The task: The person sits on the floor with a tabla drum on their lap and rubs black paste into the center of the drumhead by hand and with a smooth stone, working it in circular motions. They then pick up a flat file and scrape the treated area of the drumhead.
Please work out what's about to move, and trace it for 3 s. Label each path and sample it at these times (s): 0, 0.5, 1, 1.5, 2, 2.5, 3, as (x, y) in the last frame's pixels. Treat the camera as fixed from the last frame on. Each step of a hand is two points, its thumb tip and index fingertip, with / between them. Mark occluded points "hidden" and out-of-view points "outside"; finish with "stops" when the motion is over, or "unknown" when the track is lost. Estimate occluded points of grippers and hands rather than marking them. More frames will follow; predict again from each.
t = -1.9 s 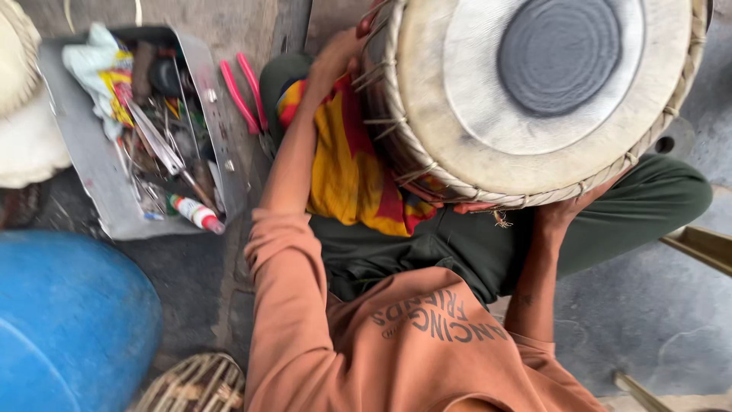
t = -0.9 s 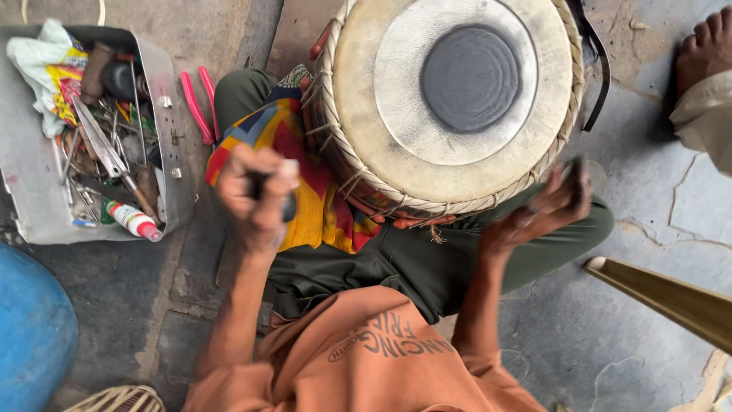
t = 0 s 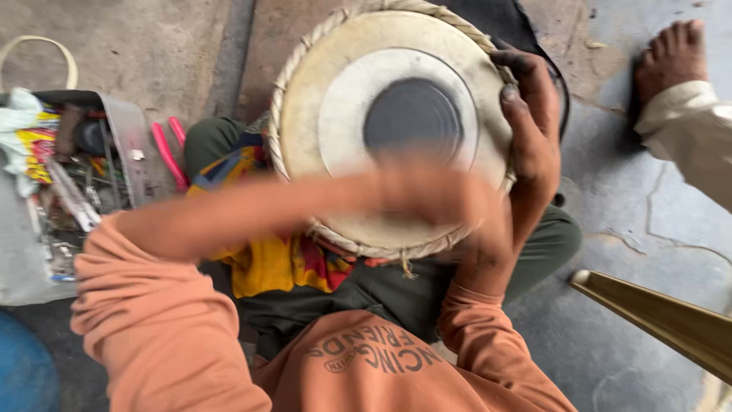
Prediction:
tabla drum: (395, 132) (395, 147) (395, 142) (414, 154) (408, 145) (402, 151) (402, 149)
smooth black stone: hidden hidden hidden (459, 17) (466, 3) outside (480, 257)
right hand: (509, 97)/(500, 57) (512, 98)/(504, 57) (505, 114)/(502, 76) (520, 120)/(528, 100) (516, 127)/(518, 82) (522, 120)/(521, 84) (515, 130)/(511, 102)

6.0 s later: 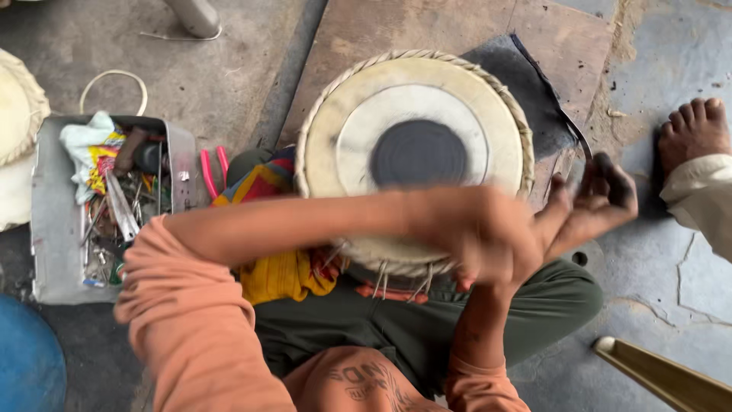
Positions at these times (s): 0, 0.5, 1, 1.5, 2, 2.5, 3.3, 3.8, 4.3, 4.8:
tabla drum: (414, 166) (418, 168) (413, 177) (411, 171) (459, 202) (454, 194) (454, 201) (445, 175) (444, 188) (440, 187)
smooth black stone: hidden hidden hidden hidden hidden (348, 171) (417, 188) (459, 198) (410, 228) hidden
left hand: (475, 262)/(475, 255) (468, 172)/(464, 164) (435, 135)/(429, 128) (409, 140)/(400, 134) (469, 224)/(450, 220) (385, 144)/(360, 164) (407, 188)/(384, 205) (467, 206)/(455, 162) (373, 255)/(341, 190) (381, 256)/(384, 209)
right hand: (604, 167)/(632, 150) (602, 217)/(661, 218) (516, 225)/(552, 210) (520, 217)/(557, 201) (588, 258)/(600, 243) (585, 282)/(592, 266) (604, 292)/(614, 274) (477, 233)/(485, 192) (385, 220)/(398, 173) (500, 126)/(510, 121)

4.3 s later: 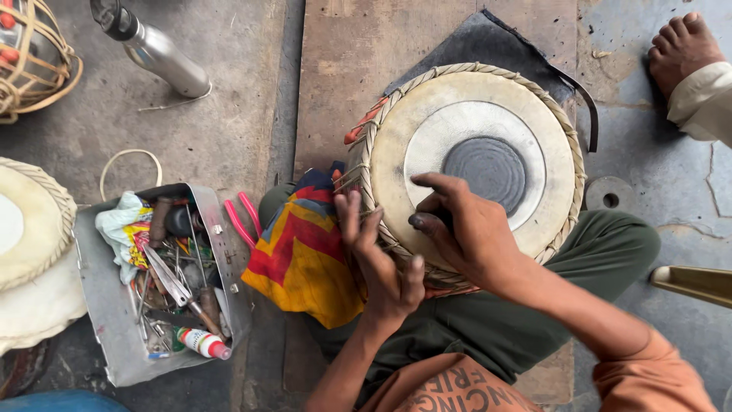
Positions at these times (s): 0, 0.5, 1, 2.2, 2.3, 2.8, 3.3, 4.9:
tabla drum: (467, 177) (460, 178) (493, 159) (497, 157) (496, 160) (499, 155) (494, 161) (519, 152)
smooth black stone: (446, 221) hidden hidden hidden hidden hidden (606, 56) (476, 224)
left hand: (421, 253)/(375, 204) (425, 252)/(415, 211) (469, 238)/(451, 202) (456, 241)/(449, 197) (459, 245)/(453, 201) (464, 240)/(453, 197) (462, 243)/(436, 195) (472, 245)/(445, 197)
right hand: (421, 220)/(423, 176) (498, 110)/(506, 103) (469, 244)/(474, 236) (477, 207)/(480, 202) (481, 188)/(484, 184) (495, 181)/(496, 177) (552, 94)/(553, 94) (499, 179)/(503, 174)

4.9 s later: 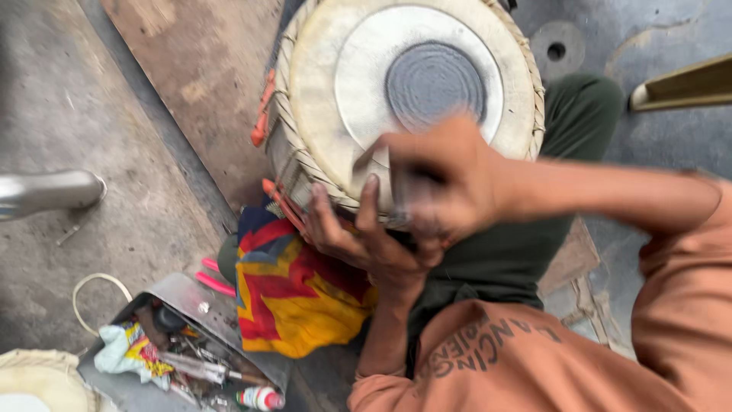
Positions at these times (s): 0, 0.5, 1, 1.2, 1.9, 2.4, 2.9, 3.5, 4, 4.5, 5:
tabla drum: (406, 109) (400, 112) (397, 143) (395, 142) (390, 145) (390, 145) (390, 145) (390, 145) (390, 145) (390, 145) (350, 178)
smooth black stone: (417, 185) (420, 161) (423, 130) (425, 115) (480, 137) (492, 143) (469, 152) (482, 177) (477, 167) (391, 201) (363, 256)
left hand: (415, 229)/(364, 193) (416, 218)/(335, 212) (428, 237)/(357, 240) (409, 256)/(345, 248) (399, 239)/(384, 213) (462, 156)/(454, 133) (429, 149)/(429, 140) (444, 161)/(440, 152) (444, 173)/(433, 142) (428, 197)/(366, 166) (384, 233)/(342, 223)
right hand: (414, 129)/(416, 119) (391, 79)/(398, 66) unknown

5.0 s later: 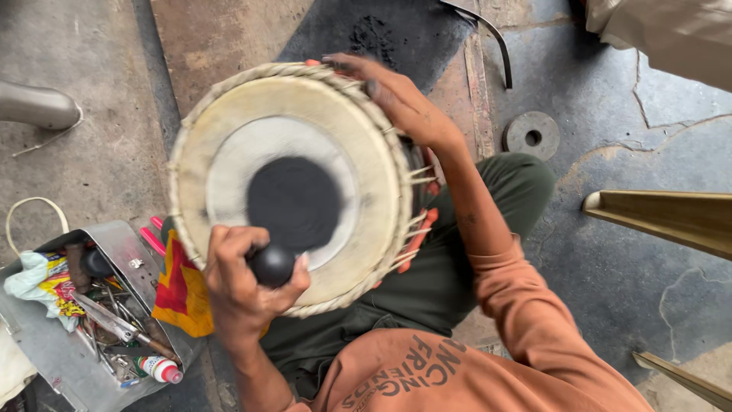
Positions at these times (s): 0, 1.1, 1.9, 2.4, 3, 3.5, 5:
tabla drum: (300, 189) (348, 167) (343, 163) (330, 194) (323, 202) (335, 181) (270, 225)
left hand: (302, 250)/(262, 230) (414, 213)/(424, 209) (430, 221)/(437, 220) (414, 156)/(417, 156) (393, 207)/(392, 210) (315, 122)/(311, 126) (410, 253)/(406, 249)
right hand: (384, 96)/(363, 52) (426, 52)/(437, 25) (411, 59)/(404, 26) (404, 81)/(391, 51) (416, 84)/(405, 56) (420, 77)/(419, 50) (389, 25)/(346, 30)

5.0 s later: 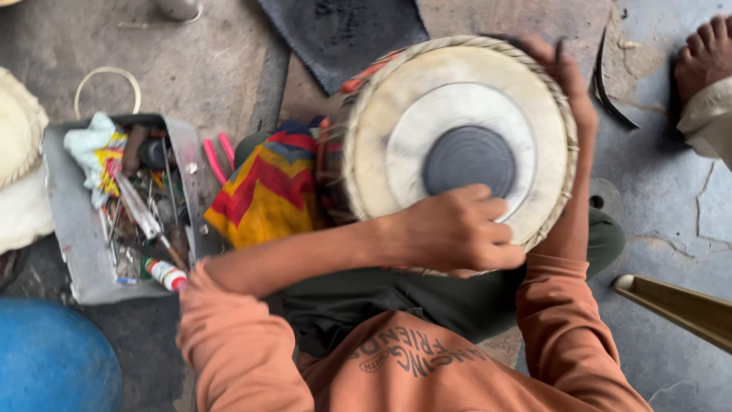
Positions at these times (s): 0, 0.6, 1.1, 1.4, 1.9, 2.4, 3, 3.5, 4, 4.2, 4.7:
worn grey cloth: hidden hidden hidden (502, 1) (535, 38) (561, 61) (569, 65) (573, 63) (573, 63) (573, 63) hidden
flat metal file: hidden hidden hidden hidden hidden hidden hidden hidden (564, 74) (616, 94) (560, 80)
left hand: (491, 252)/(494, 246) (525, 215)/(530, 204) (488, 126)/(477, 133) (490, 215)/(474, 219) (486, 214)/(476, 215) (480, 211)/(462, 217) (465, 203)/(450, 213) (453, 81)/(439, 82) (506, 210)/(496, 207) (489, 126)/(478, 123) (503, 220)/(494, 217)
right hand: (564, 40)/(508, 32) (572, 89)/(533, 70) (521, 49)/(525, 23) (506, 42)/(502, 25) (589, 62)/(574, 56) (510, 58)/(563, 29) (484, 66)/(505, 34) (563, 72)/(560, 52) (579, 84)/(563, 66) (594, 84)/(634, 62) (565, 124)/(551, 69)

